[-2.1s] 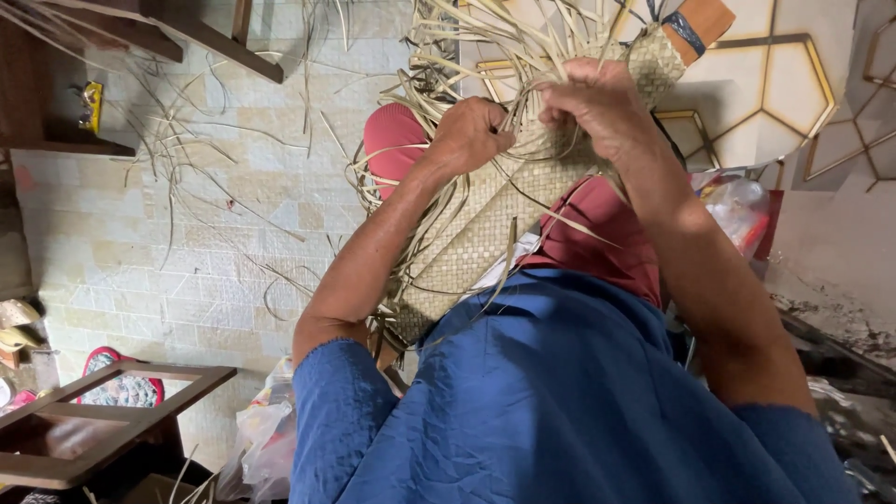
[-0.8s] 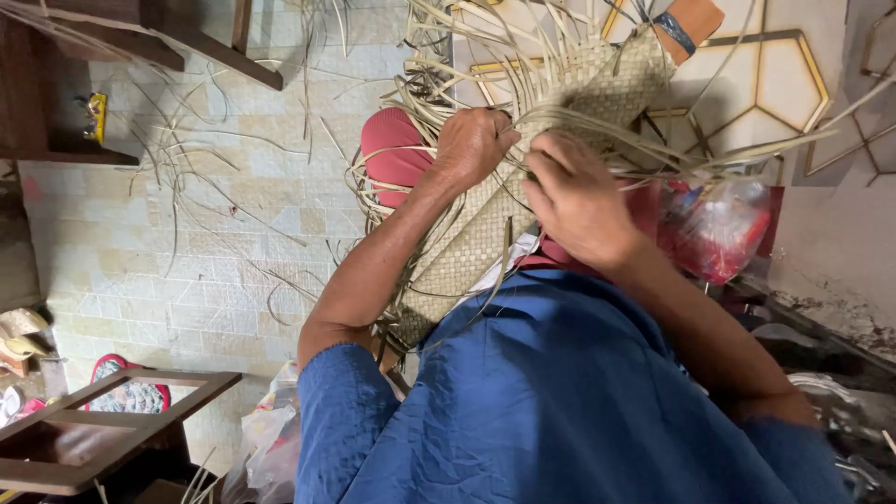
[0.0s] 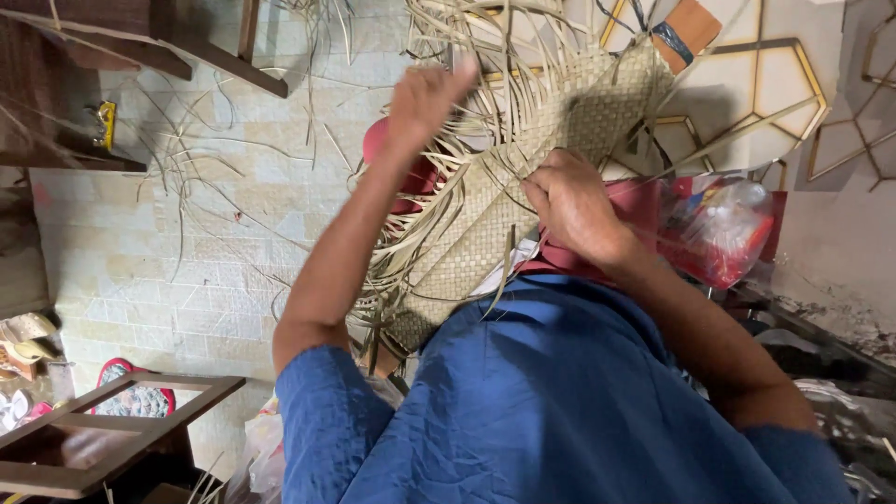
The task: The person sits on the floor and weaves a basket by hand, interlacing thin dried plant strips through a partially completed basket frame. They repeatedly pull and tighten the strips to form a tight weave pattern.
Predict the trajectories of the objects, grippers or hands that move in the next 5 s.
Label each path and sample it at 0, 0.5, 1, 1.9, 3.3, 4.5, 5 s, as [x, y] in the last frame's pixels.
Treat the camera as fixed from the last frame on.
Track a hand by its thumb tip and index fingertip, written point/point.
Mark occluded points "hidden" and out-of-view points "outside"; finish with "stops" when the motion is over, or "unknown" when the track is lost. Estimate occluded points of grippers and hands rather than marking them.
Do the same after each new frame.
left hand: [480, 69]/[463, 100] [506, 144]/[480, 154] [509, 134]/[487, 147] [496, 119]/[502, 119] [496, 129]/[484, 143] [489, 143]/[483, 151] [490, 141]/[483, 151]
right hand: [526, 182]/[529, 184] [518, 137]/[511, 129] [526, 144]/[519, 133] [514, 144]/[537, 167] [548, 135]/[546, 127] [491, 180]/[495, 176] [499, 170]/[521, 181]

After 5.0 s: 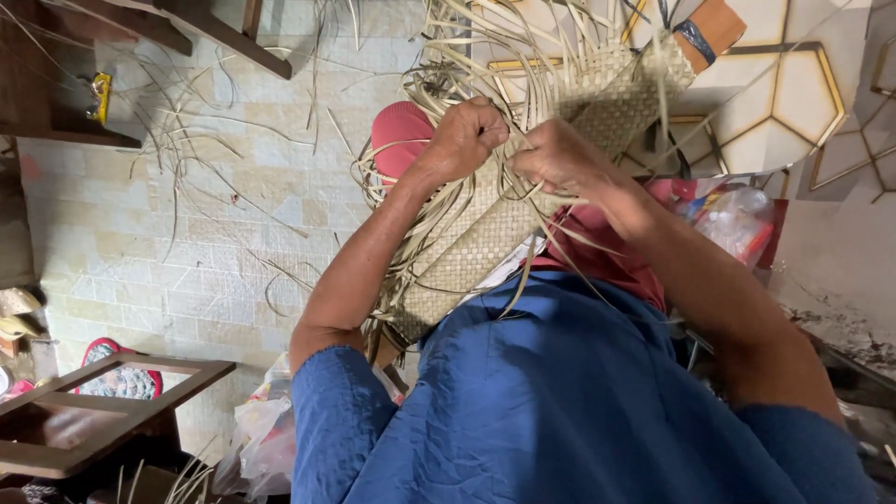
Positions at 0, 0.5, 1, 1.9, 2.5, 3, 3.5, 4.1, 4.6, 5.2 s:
left hand: [502, 134]/[494, 144] [504, 138]/[493, 146] [501, 134]/[494, 142] [514, 136]/[496, 141] [516, 138]/[497, 143] [517, 137]/[496, 142] [513, 138]/[492, 140] [523, 136]/[497, 144] [529, 134]/[497, 136] [521, 136]/[503, 135]
right hand: [511, 164]/[533, 177] [544, 94]/[519, 84] [513, 152]/[521, 156] [529, 147]/[547, 150] [529, 150]/[548, 152] [539, 139]/[540, 147] [541, 103]/[539, 115] [528, 136]/[544, 130] [537, 157]/[536, 167] [547, 99]/[550, 104]

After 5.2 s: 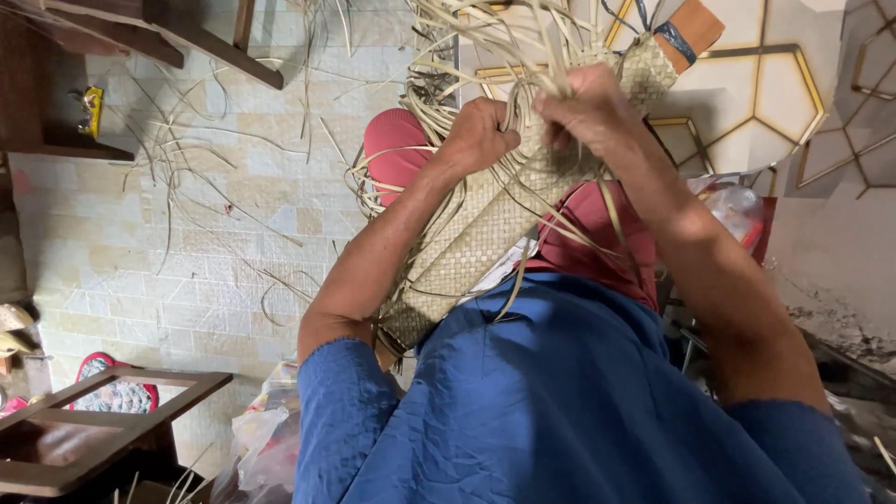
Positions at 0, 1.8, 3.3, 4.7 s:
right hand: [536, 103]/[539, 108] [544, 181]/[539, 176] [534, 130]/[536, 134] [541, 118]/[542, 120]

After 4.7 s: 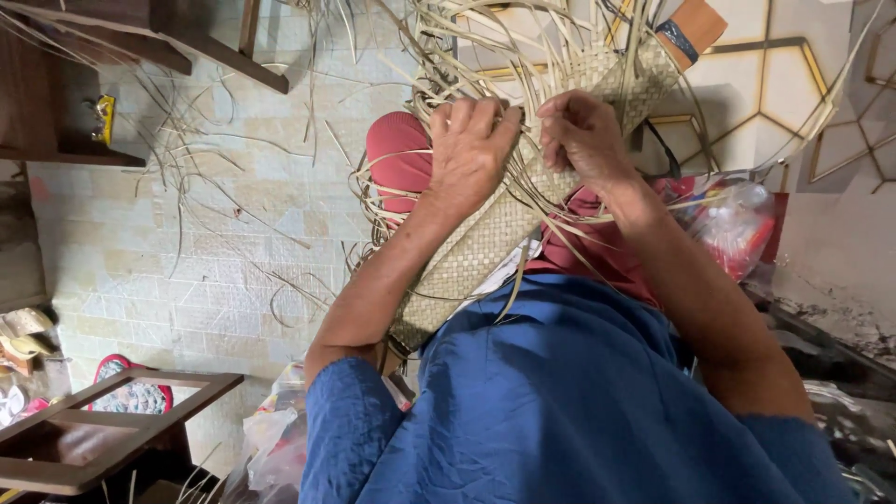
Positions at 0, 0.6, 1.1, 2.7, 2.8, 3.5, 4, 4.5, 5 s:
left hand: [503, 125]/[505, 110] [514, 128]/[516, 131] [507, 102]/[508, 103] [482, 141]/[489, 148] [473, 142]/[483, 151] [477, 145]/[478, 155] [496, 147]/[495, 149] [502, 144]/[495, 147] [493, 138]/[472, 143]

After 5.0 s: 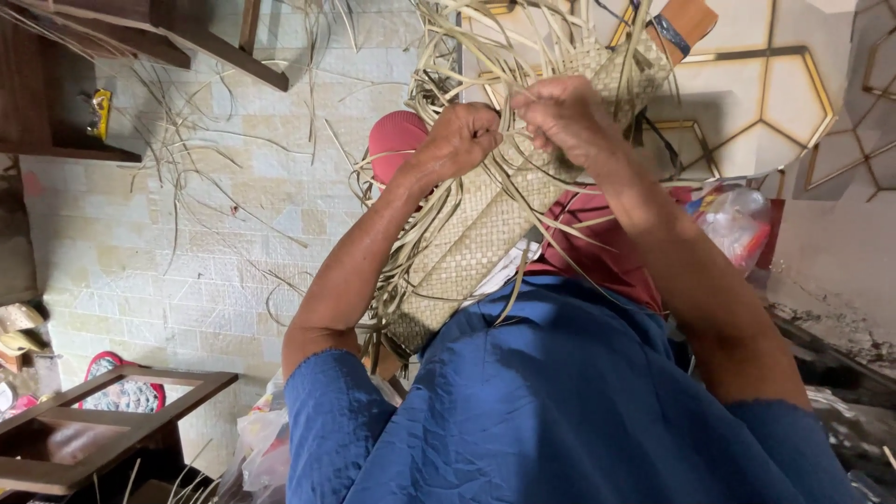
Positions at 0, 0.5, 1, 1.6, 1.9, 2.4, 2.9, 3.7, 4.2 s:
left hand: [495, 137]/[474, 141] [510, 138]/[485, 148] [509, 138]/[485, 141] [504, 135]/[477, 137] [513, 123]/[478, 138] [517, 132]/[484, 139] [520, 133]/[486, 140] [513, 130]/[494, 137] [522, 132]/[515, 137]
right hand: [519, 113]/[509, 102] [511, 140]/[529, 143] [523, 153]/[541, 160] [524, 115]/[540, 100] [526, 145]/[553, 145] [531, 125]/[546, 141] [539, 133]/[545, 145] [530, 115]/[534, 120] [573, 126]/[588, 119]

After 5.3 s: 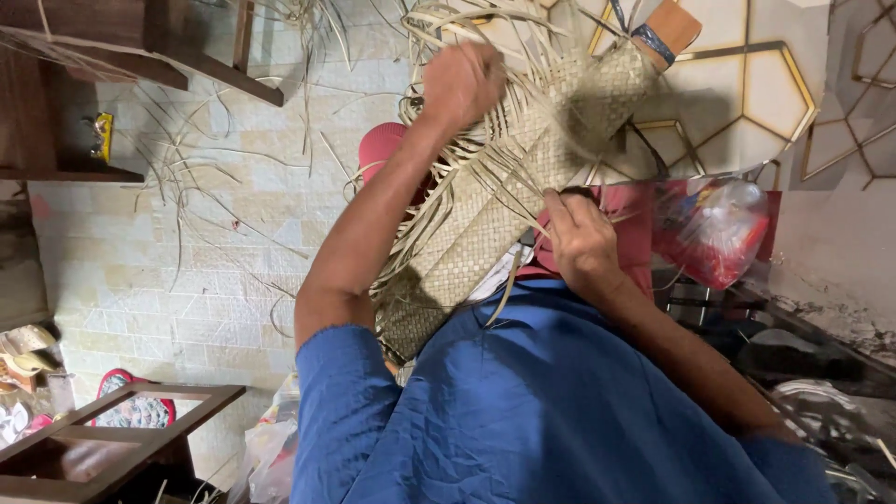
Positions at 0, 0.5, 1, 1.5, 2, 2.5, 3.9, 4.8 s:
left hand: [481, 75]/[495, 91] [439, 28]/[433, 32] [514, 128]/[481, 143] [507, 139]/[482, 152] [505, 127]/[479, 144] [521, 151]/[534, 118] [269, 204]/[258, 202] [481, 137]/[471, 145]
right hand: [551, 210]/[546, 192] [580, 216]/[594, 188] [531, 141]/[526, 137] [506, 139]/[529, 144] [522, 123]/[524, 119] [524, 129]/[529, 131] [509, 139]/[510, 139] [546, 101]/[535, 105]

